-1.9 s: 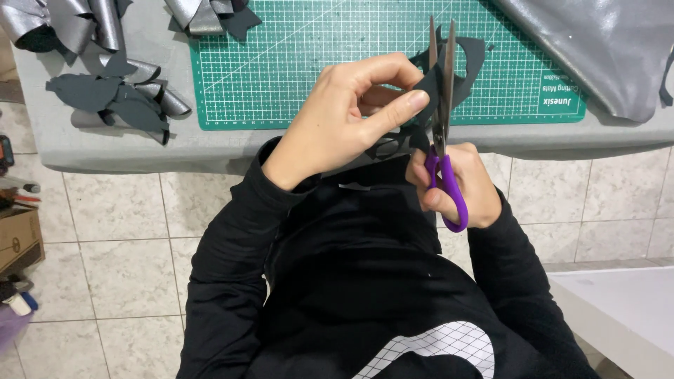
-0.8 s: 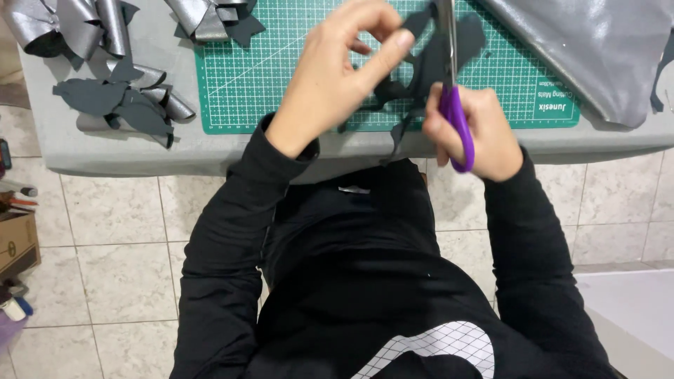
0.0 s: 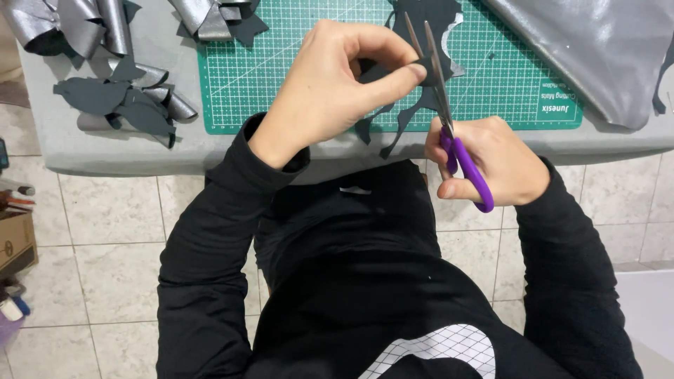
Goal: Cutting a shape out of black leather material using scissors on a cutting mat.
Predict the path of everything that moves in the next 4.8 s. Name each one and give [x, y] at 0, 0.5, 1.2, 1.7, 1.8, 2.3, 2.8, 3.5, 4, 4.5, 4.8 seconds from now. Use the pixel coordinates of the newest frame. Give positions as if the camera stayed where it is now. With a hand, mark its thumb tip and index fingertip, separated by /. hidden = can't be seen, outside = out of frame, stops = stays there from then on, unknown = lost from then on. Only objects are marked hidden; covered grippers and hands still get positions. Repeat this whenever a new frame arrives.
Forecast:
purple-handled scissors: [445, 118] [447, 118] [450, 121] [430, 130] [425, 133] [398, 137] [362, 157] [366, 115] [406, 181] [388, 186] [412, 187]
small black leather cutout: [405, 69] [412, 74] [412, 75] [421, 91] [417, 93] [387, 105] [343, 126] [301, 146] [331, 139] [351, 150] [344, 143]
left hand: [416, 75]/[412, 69] [420, 79]/[419, 72] [422, 81]/[421, 69] [417, 96]/[415, 96] [414, 98]/[412, 98] [384, 110]/[384, 106] [340, 132]/[341, 127] [294, 156]/[286, 136] [323, 158]/[336, 125] [338, 175]/[359, 131] [339, 167]/[352, 121]
right hand: [432, 197]/[447, 161] [429, 199]/[448, 160] [429, 192]/[457, 169] [410, 191]/[417, 175] [407, 195]/[412, 177] [374, 194]/[390, 177] [344, 201]/[365, 198] [347, 163]/[378, 147] [408, 242]/[421, 213] [398, 246]/[411, 209] [426, 247]/[442, 214]

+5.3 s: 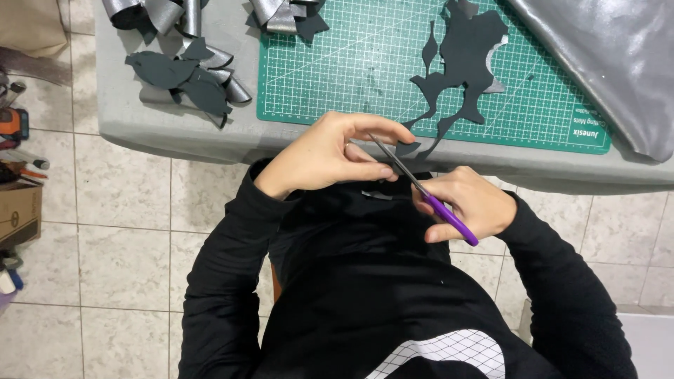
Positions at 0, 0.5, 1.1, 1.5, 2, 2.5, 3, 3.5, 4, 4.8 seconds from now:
purple-handled scissors: [417, 185] [418, 185] [462, 171] [469, 164] [542, 147] [539, 155] [533, 158] [511, 137] [585, 90] [521, 113]
large black leather scrap: [468, 55] [468, 55] [468, 55] [468, 55] [468, 55] [468, 55] [446, 69] [440, 107] [415, 106] [427, 97]
small black leather cutout: [401, 155] [400, 156] [179, 54] [169, 58] hidden hidden hidden hidden hidden hidden
left hand: [389, 174]/[411, 140] [391, 176]/[411, 142] [171, 62]/[176, 42] [171, 86]/[188, 60] [168, 86]/[142, 48] [481, 31]/[503, 17] [451, 37]/[451, 32] [424, 115]/[415, 110] [397, 129]/[396, 102] [421, 128]/[414, 90]
right hand: [425, 243]/[437, 211] [422, 242]/[439, 212] [440, 227]/[456, 200] [445, 222]/[463, 199] [496, 189]/[503, 184] [489, 184]/[496, 182] [477, 181]/[491, 185] [444, 161]/[468, 165] [528, 110]/[556, 115] [449, 140]/[479, 137]

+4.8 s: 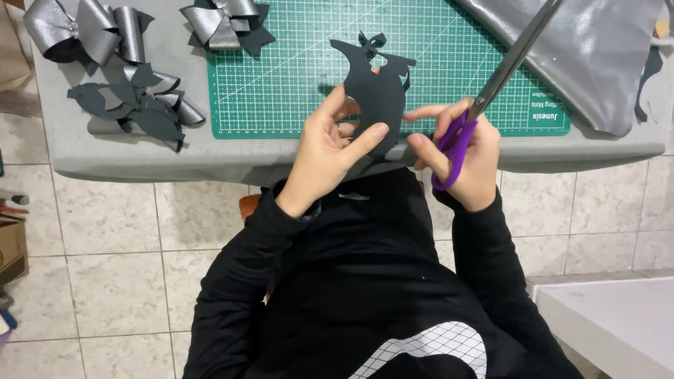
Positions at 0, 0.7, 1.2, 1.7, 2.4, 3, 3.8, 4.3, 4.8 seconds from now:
purple-handled scissors: [480, 103] [435, 156] [409, 185] [402, 167] [404, 167] [410, 167] [413, 165] [416, 171] [418, 167]
large black leather scrap: [377, 100] [372, 99] [367, 86] [369, 91] [373, 96] [377, 94] [381, 102] [385, 107] [390, 112]
left hand: [383, 129]/[372, 91] [383, 131]/[379, 78] [383, 117]/[372, 61] [385, 123]/[368, 61] [387, 131]/[369, 62] [390, 133]/[373, 75] [392, 144]/[393, 67] [391, 146]/[406, 65] [395, 153]/[414, 67]
right hand: [414, 137]/[442, 132] [414, 205]/[423, 186] [402, 244]/[401, 222] [385, 222]/[389, 198] [387, 223]/[396, 204] [393, 222]/[405, 204] [405, 225]/[412, 203] [409, 232]/[413, 204] [409, 229]/[417, 201]

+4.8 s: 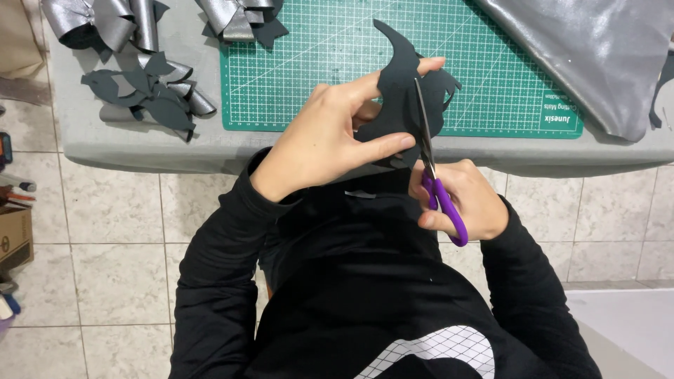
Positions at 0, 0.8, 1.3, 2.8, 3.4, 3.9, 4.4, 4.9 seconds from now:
large black leather scrap: [409, 105] [402, 117] [399, 121] [402, 130] [404, 138] [402, 138] [399, 138] [394, 139]
left hand: [410, 148]/[434, 60] [406, 127]/[417, 55] [403, 133]/[416, 54] [412, 132]/[419, 94] [412, 140]/[409, 86] [408, 137]/[408, 96] [413, 135]/[411, 52] [413, 138]/[420, 50]
right hand: [420, 226]/[427, 199] [415, 224]/[419, 202] [412, 219]/[414, 201] [410, 222]/[401, 205] [414, 218]/[391, 191] [410, 217]/[405, 205] [413, 215]/[403, 202] [415, 218]/[417, 204]

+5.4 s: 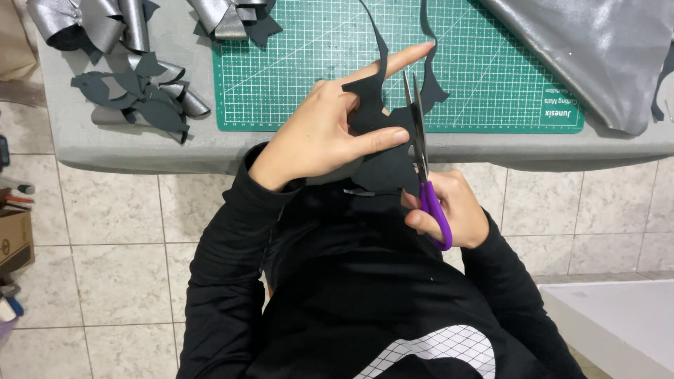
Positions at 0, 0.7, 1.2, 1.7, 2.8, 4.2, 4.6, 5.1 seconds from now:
purple-handled scissors: [423, 166] [431, 169] [437, 178] [429, 160] [428, 167] [411, 172] [410, 172] [406, 172]
large black leather scrap: [384, 137] [383, 114] [371, 103] [381, 114] [379, 123] [378, 136] stops
left hand: [403, 140]/[420, 50] [384, 129]/[387, 63] [370, 115]/[366, 21] [374, 138]/[385, 31] [376, 136]/[402, 42] [386, 149]/[411, 48] [391, 150]/[399, 53] [390, 152]/[395, 53]
right hand: [406, 218]/[419, 209] [431, 227]/[430, 202] [452, 239]/[447, 208] [442, 226]/[438, 194] [430, 227]/[456, 199] [423, 237]/[417, 206] [413, 233]/[408, 210] [399, 224]/[396, 214]

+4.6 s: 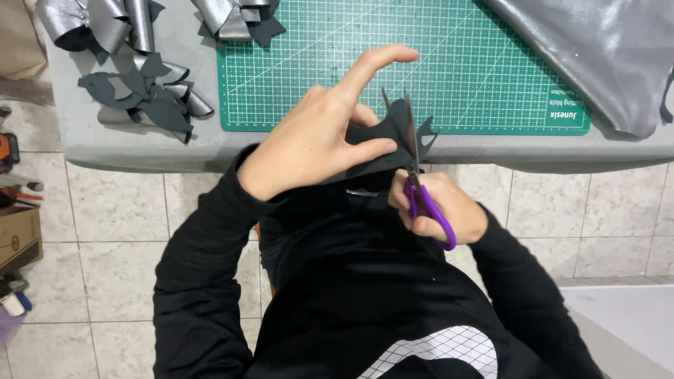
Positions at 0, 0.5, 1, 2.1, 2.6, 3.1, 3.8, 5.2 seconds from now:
purple-handled scissors: [414, 172] [409, 171] [408, 171] [427, 157] [421, 169] [426, 161] [428, 166] [417, 171]
large black leather scrap: [384, 137] [384, 137] [384, 136] [402, 102] [415, 79] [434, 88] [435, 94] [425, 107]
left hand: [394, 149]/[402, 51] [393, 151]/[398, 52] [390, 150]/[395, 55] [420, 140]/[415, 137] [401, 110]/[388, 65] [412, 115]/[415, 41] [416, 122]/[419, 47] [396, 138]/[397, 137]
right hand: [416, 233]/[412, 210] [402, 223]/[400, 214] [398, 222]/[401, 215] [389, 197]/[405, 186] [406, 221]/[404, 201] [426, 225]/[412, 198] [420, 224]/[418, 206] [398, 222]/[415, 204]

